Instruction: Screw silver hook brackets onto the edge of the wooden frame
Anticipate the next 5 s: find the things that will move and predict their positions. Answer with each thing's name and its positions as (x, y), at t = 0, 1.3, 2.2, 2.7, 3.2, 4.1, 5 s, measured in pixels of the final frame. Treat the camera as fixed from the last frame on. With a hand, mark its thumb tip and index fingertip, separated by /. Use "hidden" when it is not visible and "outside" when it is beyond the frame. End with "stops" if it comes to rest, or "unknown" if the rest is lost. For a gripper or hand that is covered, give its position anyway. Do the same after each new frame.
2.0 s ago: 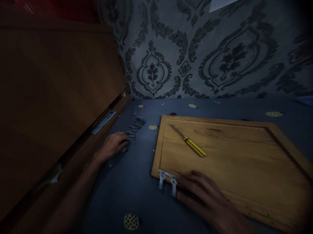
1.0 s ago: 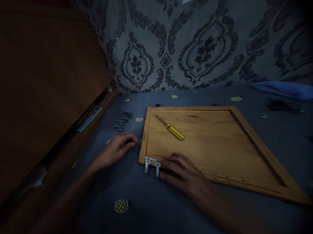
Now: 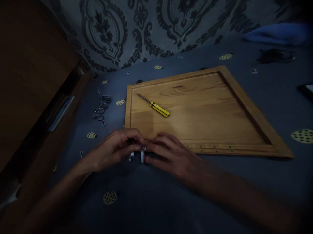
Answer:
left hand: (142, 144)/(144, 147) (142, 147)/(145, 151) (143, 147)/(146, 151) (144, 146)/(147, 151) (145, 147)/(146, 150) (145, 164)/(145, 139) (146, 164)/(142, 136)
right hand: (151, 160)/(142, 158) (149, 160)/(143, 157) (148, 160)/(143, 157) (150, 160)/(143, 157) (152, 163)/(143, 158) (150, 166)/(141, 162) (154, 123)/(145, 116)

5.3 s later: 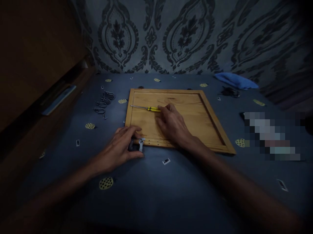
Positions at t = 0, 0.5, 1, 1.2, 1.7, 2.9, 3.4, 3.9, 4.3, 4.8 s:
yellow and black screwdriver: (151, 109) (162, 107) (165, 119) (162, 121) (159, 121) (145, 122) (150, 124) stops
left hand: (142, 154)/(142, 132) (143, 154)/(142, 131) (144, 153)/(141, 132) (143, 154)/(141, 132) (145, 154)/(141, 132) (146, 151)/(142, 134) (145, 151)/(141, 136) (146, 151)/(141, 136) (143, 151)/(140, 136) (144, 150)/(138, 137)
right hand: (157, 118)/(154, 109) (164, 108)/(169, 106) (167, 108)/(170, 116) (161, 112)/(167, 118) (158, 114)/(165, 120) (138, 129)/(151, 131) (136, 134)/(146, 125) (138, 133)/(151, 128) (139, 131)/(159, 128) (140, 133)/(146, 132)

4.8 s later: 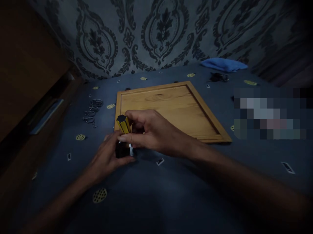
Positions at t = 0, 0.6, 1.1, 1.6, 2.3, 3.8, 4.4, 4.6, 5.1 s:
yellow and black screwdriver: (126, 128) (130, 117) (128, 121) (129, 121) (129, 123) (127, 129) (130, 128) (139, 126) (147, 125)
left hand: (135, 153)/(127, 141) (135, 155)/(129, 136) (136, 154)/(130, 139) (135, 154)/(129, 139) (135, 154)/(129, 138) (135, 154)/(128, 137) (134, 155)/(128, 138) (134, 156)/(129, 135) (135, 157)/(130, 135)
right hand: (118, 138)/(124, 136) (119, 124)/(129, 126) (118, 128)/(124, 130) (122, 130)/(124, 129) (123, 131)/(125, 133) (120, 138)/(134, 137) (124, 137)/(130, 141) (129, 132)/(137, 136) (139, 128)/(145, 132)

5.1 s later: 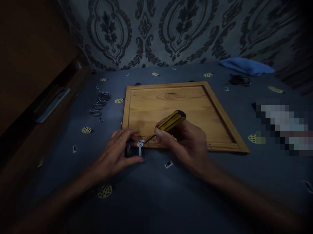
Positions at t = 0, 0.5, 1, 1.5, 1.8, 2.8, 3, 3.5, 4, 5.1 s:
yellow and black screwdriver: (164, 127) (165, 129) (165, 133) (166, 132) (166, 133) (167, 135) (166, 135) (160, 138) (160, 138) hidden
left hand: (143, 157)/(139, 134) (143, 158)/(140, 135) (143, 158)/(145, 146) (138, 156)/(142, 149) (138, 157)/(141, 150) (139, 156)/(141, 151) (139, 157)/(142, 151) (138, 157)/(140, 151) (141, 159)/(135, 136) unknown
right hand: (154, 130)/(160, 134) (154, 132)/(157, 135) (155, 136)/(158, 145) (156, 135)/(159, 143) (157, 136)/(160, 145) (157, 139)/(158, 143) (156, 139)/(157, 142) (149, 140)/(154, 143) (149, 142)/(154, 145) (144, 173)/(140, 155)

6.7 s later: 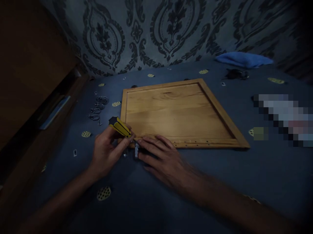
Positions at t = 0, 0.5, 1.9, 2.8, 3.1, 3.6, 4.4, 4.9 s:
yellow and black screwdriver: (123, 130) (121, 128) (120, 129) (126, 129) (127, 127) stops
left hand: (133, 136)/(130, 129) (133, 133)/(130, 129) (133, 131)/(129, 128) (137, 133)/(136, 130) (140, 133)/(135, 117) (136, 126)/(130, 118) (137, 127)/(132, 121) (134, 129)/(136, 119)

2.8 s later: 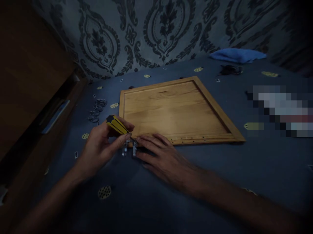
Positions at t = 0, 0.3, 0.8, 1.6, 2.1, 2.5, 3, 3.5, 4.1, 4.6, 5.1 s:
yellow and black screwdriver: (122, 129) (123, 127) (123, 126) (123, 127) (123, 127) (123, 128) (118, 123) (119, 125) (122, 128) (123, 128) (121, 124)
left hand: (132, 132)/(132, 130) (136, 132)/(130, 117) (131, 125)/(125, 117) (132, 126)/(127, 121) (129, 128)/(130, 118) (123, 129)/(133, 118) (126, 122)/(116, 120) (130, 127)/(120, 121) (126, 127)/(130, 119) (132, 130)/(136, 118) (122, 124)/(127, 109)

